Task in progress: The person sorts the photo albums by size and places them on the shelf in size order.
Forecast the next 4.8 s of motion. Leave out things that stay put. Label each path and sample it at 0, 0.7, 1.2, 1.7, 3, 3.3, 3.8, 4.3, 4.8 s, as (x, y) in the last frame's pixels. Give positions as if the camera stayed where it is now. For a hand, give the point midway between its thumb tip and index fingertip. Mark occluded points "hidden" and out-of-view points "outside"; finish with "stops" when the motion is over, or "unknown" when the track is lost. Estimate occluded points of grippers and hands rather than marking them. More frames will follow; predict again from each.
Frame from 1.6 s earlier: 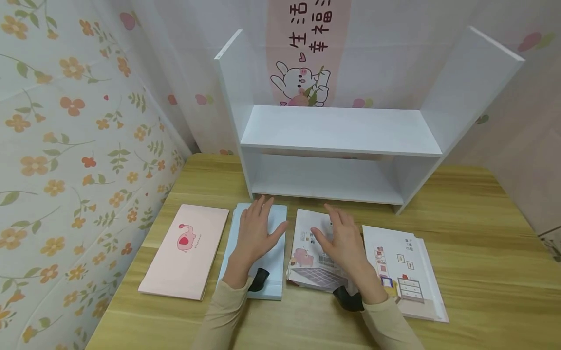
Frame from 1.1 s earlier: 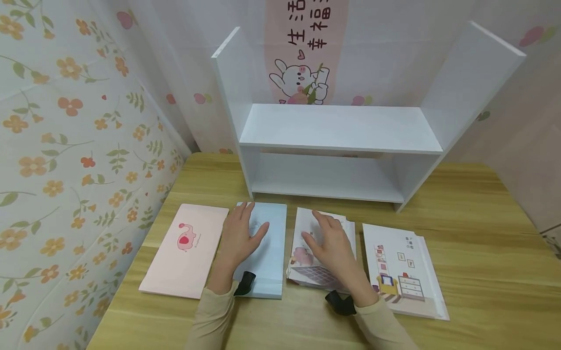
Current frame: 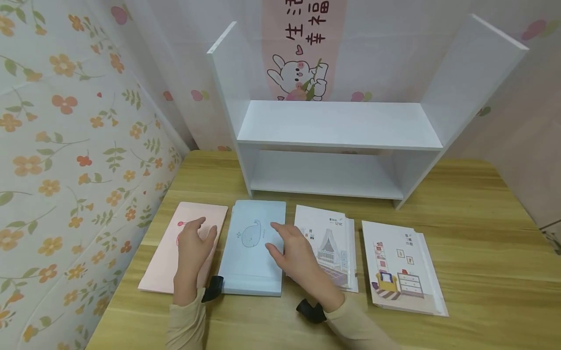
pink elephant photo album stack: (180, 245) (180, 245) (180, 245) (185, 247) (184, 250) (185, 248) (194, 239) (207, 235) (222, 233)
left hand: (211, 224) (178, 233) (165, 239) (169, 248) (167, 251) (168, 251) (172, 245) (179, 242) (191, 238)
right hand: (271, 236) (224, 254) (205, 258) (204, 252) (202, 256) (208, 251) (223, 235) (237, 226) (253, 219)

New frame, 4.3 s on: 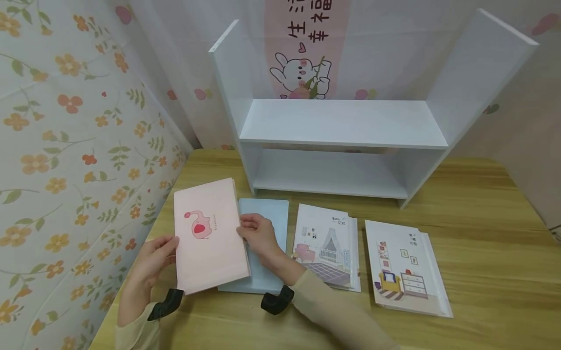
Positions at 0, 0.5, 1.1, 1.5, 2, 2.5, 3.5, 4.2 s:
pink elephant photo album stack: (209, 233) (224, 232) (240, 231) (253, 228) (269, 227) (287, 222) (297, 197) (296, 169)
left hand: (182, 240) (193, 236) (208, 235) (221, 232) (235, 229) (251, 224) (256, 196) (256, 168)
right hand: (239, 224) (255, 218) (274, 218) (288, 216) (306, 216) (327, 213) (344, 192) (341, 165)

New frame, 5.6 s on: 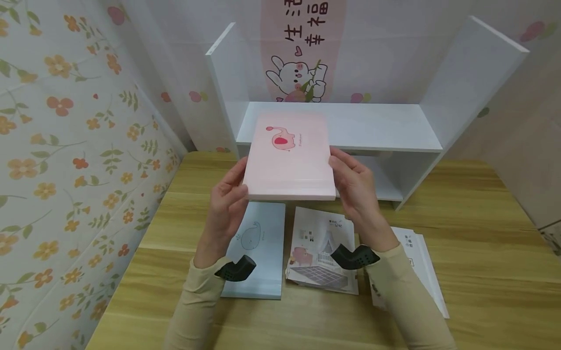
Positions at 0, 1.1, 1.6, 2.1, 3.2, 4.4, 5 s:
pink elephant photo album stack: (290, 153) (287, 142) (285, 132) (283, 128) (283, 122) stops
left hand: (251, 168) (256, 167) (253, 161) (251, 153) (252, 148) (233, 183) (227, 197)
right hand: (333, 153) (326, 165) (320, 158) (317, 153) (315, 146) (308, 196) (298, 229)

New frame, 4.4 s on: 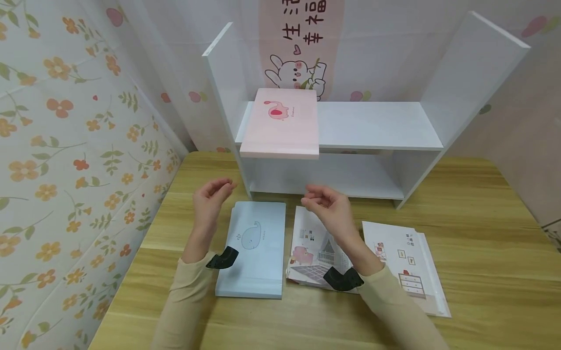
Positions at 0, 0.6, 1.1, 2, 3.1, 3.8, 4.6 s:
light blue whale photo album stack: (254, 248) (254, 248) (254, 248) (254, 248) (248, 247) (244, 249) (241, 253)
left hand: (232, 183) (227, 197) (227, 206) (233, 224) (229, 232) (225, 232) (224, 236)
right hand: (307, 196) (297, 228) (288, 257) (278, 240) (275, 235) (270, 239) (268, 244)

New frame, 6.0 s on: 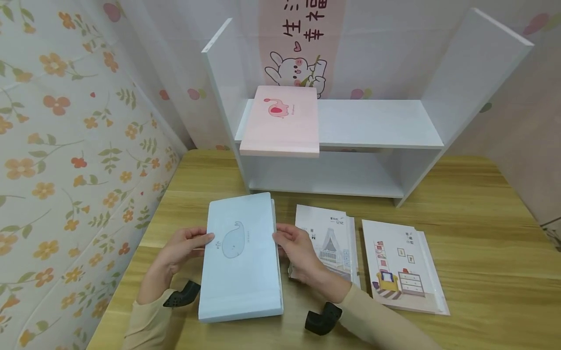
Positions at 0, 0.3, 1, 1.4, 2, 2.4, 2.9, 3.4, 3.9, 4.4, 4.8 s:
light blue whale photo album stack: (241, 254) (249, 254) (277, 259) (296, 260) (323, 259) (340, 254) (367, 250) (387, 236) (393, 213) (390, 184) (388, 171)
left hand: (217, 237) (223, 234) (246, 237) (261, 236) (283, 233) (298, 227) (321, 227) (337, 213) (342, 193) (342, 173) (342, 166)
right hand: (276, 231) (285, 231) (316, 234) (334, 235) (360, 238) (379, 235) (406, 230) (432, 217) (439, 195) (438, 165) (432, 154)

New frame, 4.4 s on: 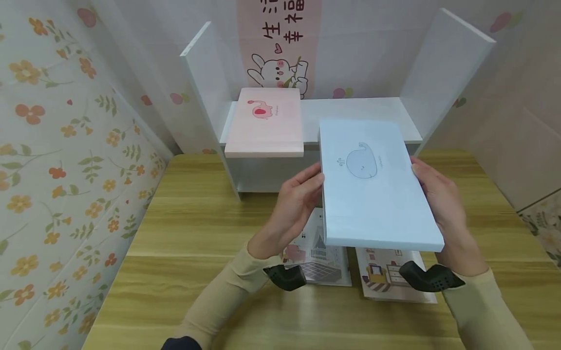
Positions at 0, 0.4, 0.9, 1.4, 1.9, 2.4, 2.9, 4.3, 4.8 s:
light blue whale photo album stack: (373, 179) (370, 167) (368, 162) (368, 158) (367, 154) (367, 145) (368, 131) (365, 121) (366, 120)
left hand: (326, 171) (326, 164) (331, 180) (335, 189) (331, 183) (331, 174) (335, 162) (340, 158) (328, 173)
right hand: (416, 159) (411, 148) (412, 144) (408, 144) (416, 177) (416, 184) (413, 166) (411, 152) (397, 168)

